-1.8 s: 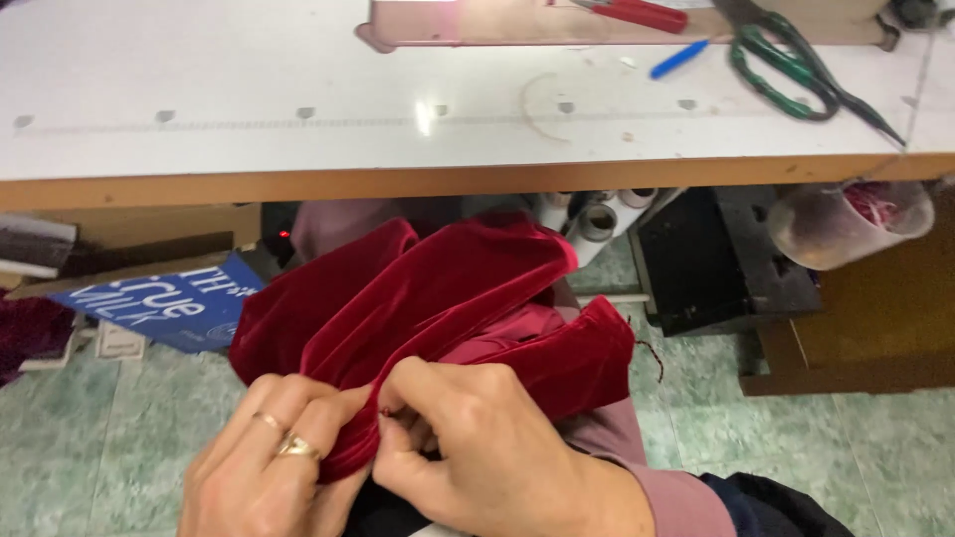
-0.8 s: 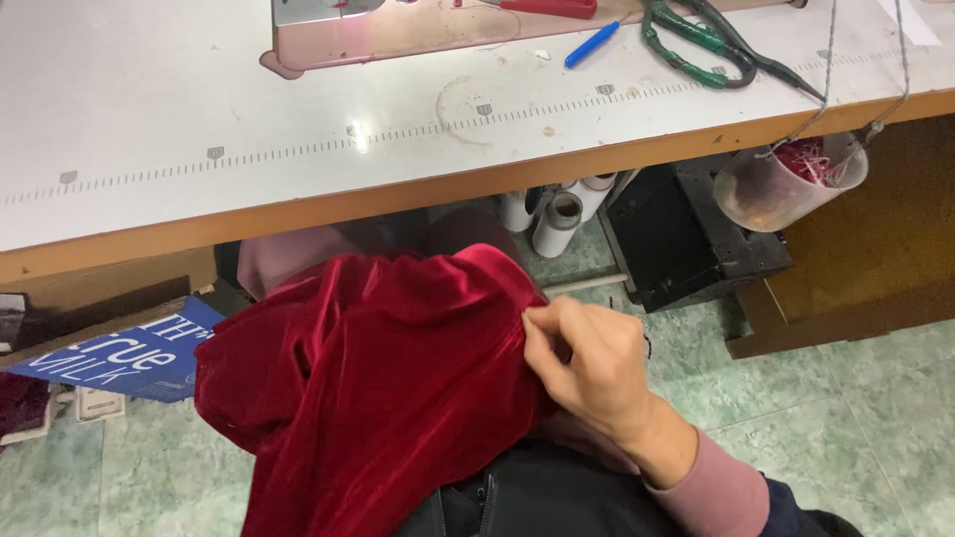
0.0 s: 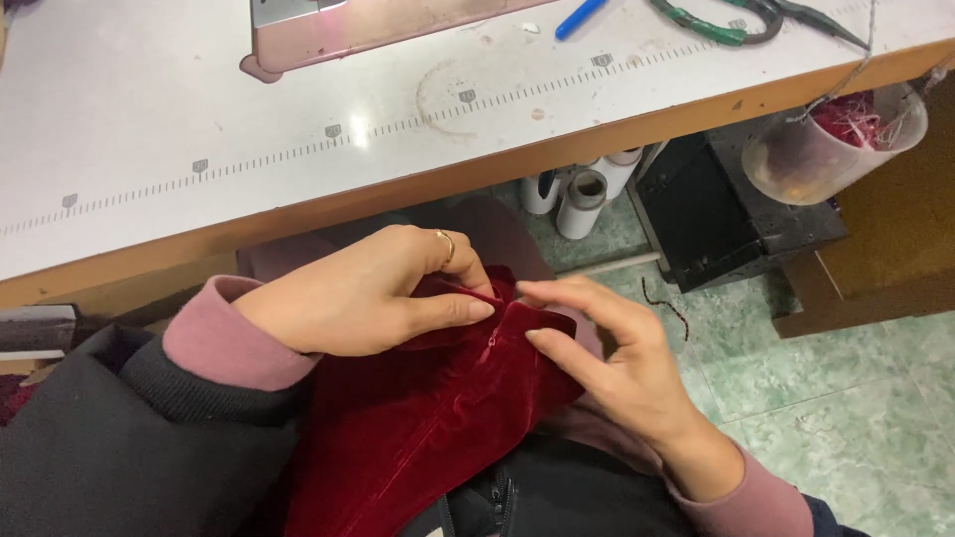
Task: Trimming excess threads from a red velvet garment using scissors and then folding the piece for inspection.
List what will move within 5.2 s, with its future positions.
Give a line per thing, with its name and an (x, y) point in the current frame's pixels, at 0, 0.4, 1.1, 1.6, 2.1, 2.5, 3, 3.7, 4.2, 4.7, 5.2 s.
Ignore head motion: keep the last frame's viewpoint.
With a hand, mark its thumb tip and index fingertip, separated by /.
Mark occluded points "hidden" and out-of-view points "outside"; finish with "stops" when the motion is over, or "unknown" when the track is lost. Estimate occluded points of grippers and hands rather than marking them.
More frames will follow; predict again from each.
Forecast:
red velvet garment: (425, 403) (427, 404) (422, 398) (424, 397) (310, 484) outside outside outside (234, 508) (220, 519) (222, 521)
left hand: (488, 309)/(491, 314) (475, 327)/(469, 339) (483, 295)/(478, 320) (480, 329)/(477, 324) (283, 456)/(232, 482) outside/(173, 529) outside/(163, 513) outside (146, 441)/(185, 400) (165, 402)/(209, 385) (163, 411)/(217, 389)
right hand: (536, 329)/(530, 284) (525, 310)/(507, 316) (523, 321)/(503, 321) (517, 311)/(496, 296) (300, 398)/(269, 396) (174, 484)/(159, 474) (267, 451)/(227, 392) (237, 426)/(311, 393) (235, 349)/(274, 356) (184, 379)/(153, 362) (199, 380)/(179, 383)

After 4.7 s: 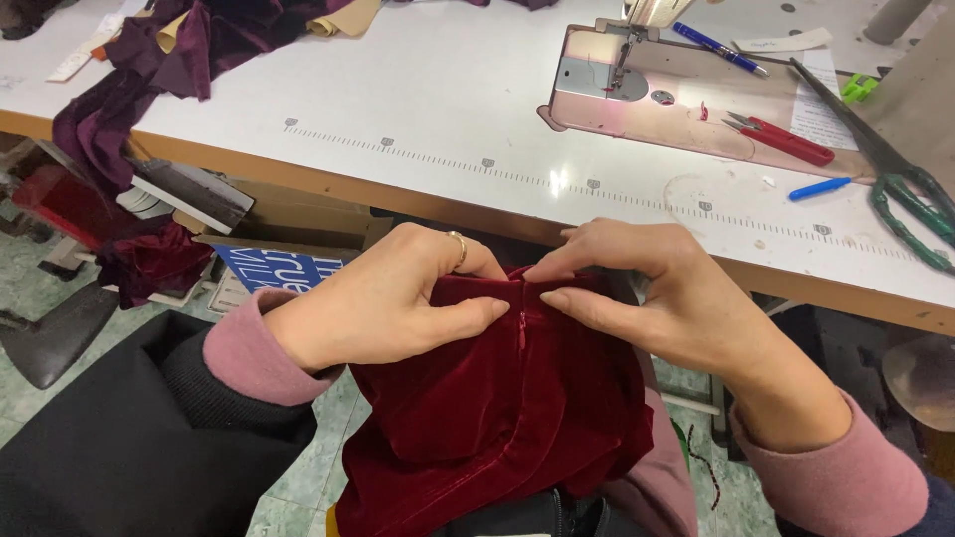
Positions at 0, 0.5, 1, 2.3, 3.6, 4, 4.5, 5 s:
left hand: (498, 305)/(507, 309) (499, 310)/(518, 314) (500, 309)/(516, 313) (532, 332)/(537, 322) (525, 322)/(512, 332) (530, 327)/(512, 336) (530, 325)/(523, 329) (521, 320)/(521, 303)
right hand: (548, 296)/(526, 275) (551, 301)/(525, 297) (573, 285)/(542, 280) (546, 324)/(528, 294) (540, 314)/(526, 289) (543, 315)/(530, 301) (533, 312)/(525, 308) (547, 316)/(536, 322)

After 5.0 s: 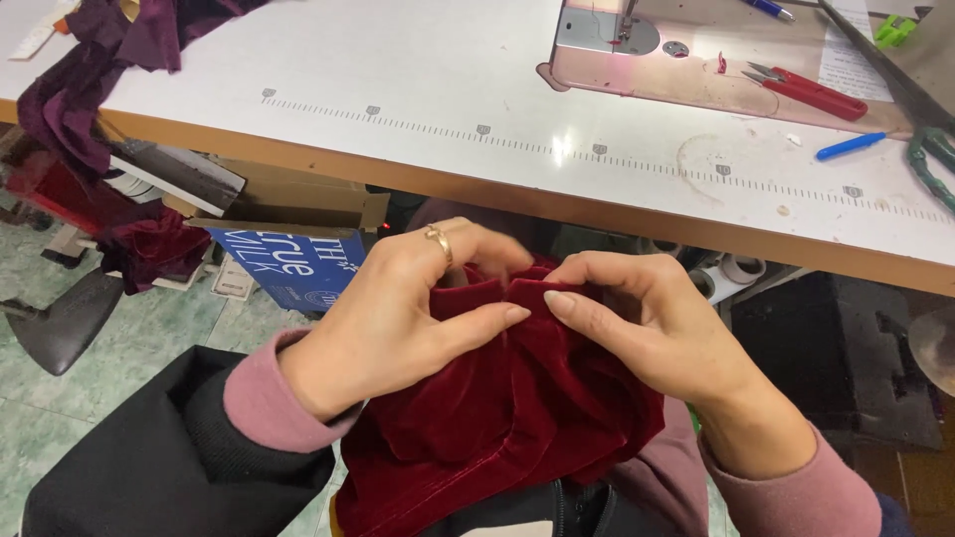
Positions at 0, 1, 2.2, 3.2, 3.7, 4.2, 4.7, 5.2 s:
left hand: (519, 307)/(519, 288) (521, 303)/(521, 312) (529, 338)/(516, 338) (515, 334)/(509, 347) (517, 336)/(505, 354) (520, 327)/(512, 345) (500, 326)/(505, 323) (506, 313)/(518, 310)
right hand: (549, 301)/(537, 306) (533, 322)/(531, 293) (537, 308)/(537, 308) (530, 322)/(520, 326) (531, 323)/(521, 317) (534, 317)/(533, 314) (542, 310)/(540, 321) (546, 308)/(541, 319)

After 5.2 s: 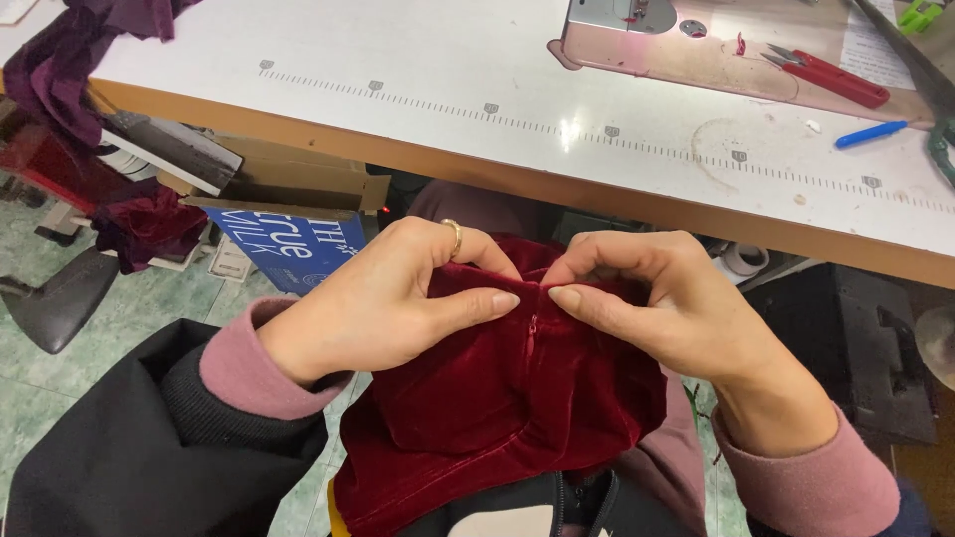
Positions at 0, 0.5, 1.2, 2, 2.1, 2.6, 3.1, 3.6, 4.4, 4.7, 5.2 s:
red velvet garment: (507, 391) (509, 388) (512, 390) (509, 382) (511, 380) (545, 340) (539, 326) (538, 327) (538, 334) (538, 336) (578, 351)
left hand: (515, 298)/(527, 295) (516, 293)/(527, 300) (518, 281)/(539, 297) (472, 312)/(470, 318) (471, 306)/(475, 316) (508, 210)/(495, 242) (516, 173)/(530, 192) (497, 163)/(523, 180) (503, 174)/(525, 193) (507, 174)/(532, 197) (588, 257)/(538, 274)
right hand: (557, 294)/(551, 305) (572, 303)/(555, 301) (574, 299)/(561, 310) (618, 307)/(583, 279) (626, 299)/(602, 295) (670, 181)/(666, 228) (635, 160)/(674, 210) (634, 162)/(649, 207) (600, 196)/(577, 208) (605, 196)/(581, 213) (589, 223)/(595, 260)

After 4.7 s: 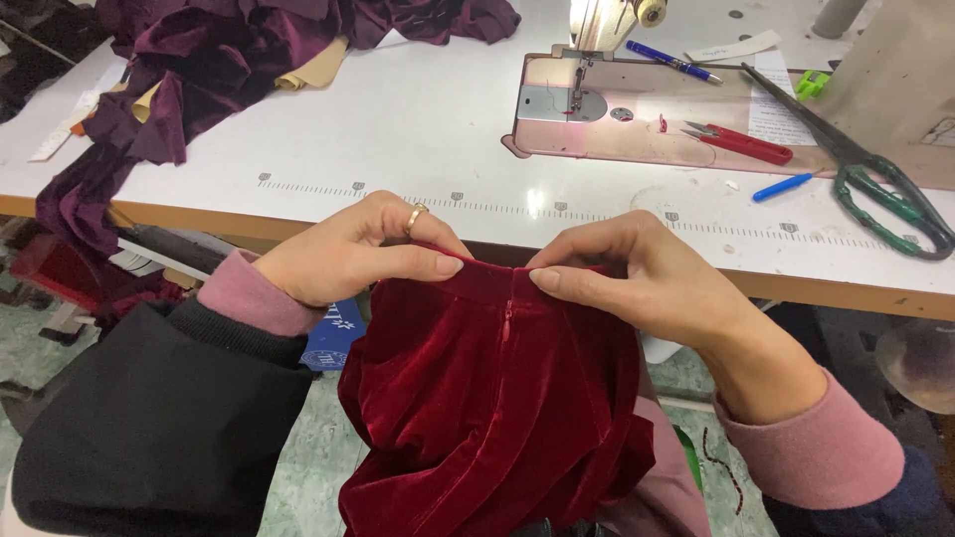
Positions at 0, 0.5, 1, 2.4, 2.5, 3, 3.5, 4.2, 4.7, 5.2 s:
red velvet garment: (495, 400) (533, 410) (521, 420) (502, 435) (502, 435) (527, 436) (511, 428) (510, 421) (559, 395) (529, 396)
left hand: (456, 265)/(480, 280) (528, 327)/(491, 345) (538, 365)/(527, 375) (529, 314)/(518, 351) (531, 315)/(516, 353) (529, 336)/(505, 336) (539, 398)/(511, 423) (538, 396)/(520, 424) (404, 460)/(389, 477) (461, 401)/(452, 383)
right hand: (536, 276)/(522, 290) (530, 298)/(541, 328) (557, 337)/(540, 336) (564, 349)/(540, 363) (562, 350)/(540, 365) (548, 339)/(548, 366) (536, 368)/(533, 384) (519, 377)/(549, 393) (670, 270)/(657, 292) (567, 306)/(595, 361)

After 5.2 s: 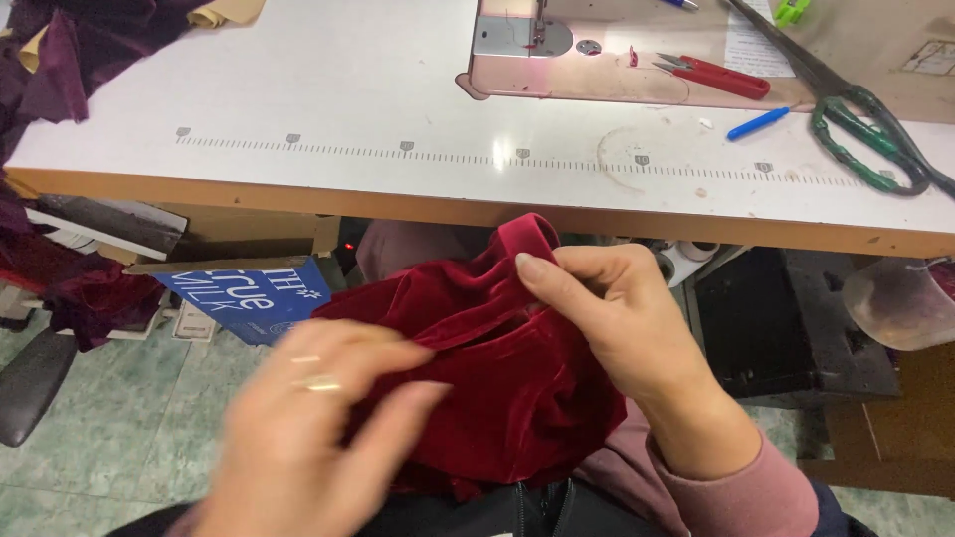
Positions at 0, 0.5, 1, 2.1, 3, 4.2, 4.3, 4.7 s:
red velvet garment: (485, 365) (481, 359) (438, 330) (545, 349) (455, 380) (477, 389) stops
left hand: (409, 376)/(399, 356) (504, 349)/(500, 330) (524, 347)/(531, 321) (499, 323)/(529, 289) (399, 213)/(366, 233) (512, 305)/(520, 317) (519, 313)/(527, 328) (523, 309)/(534, 321)
right hand: (524, 265)/(556, 323) (554, 360)/(525, 315) (561, 361)/(553, 357) (725, 276)/(697, 253) (555, 307)/(545, 311) (562, 326)/(549, 328) (563, 325)/(550, 331) (563, 315)/(552, 323)

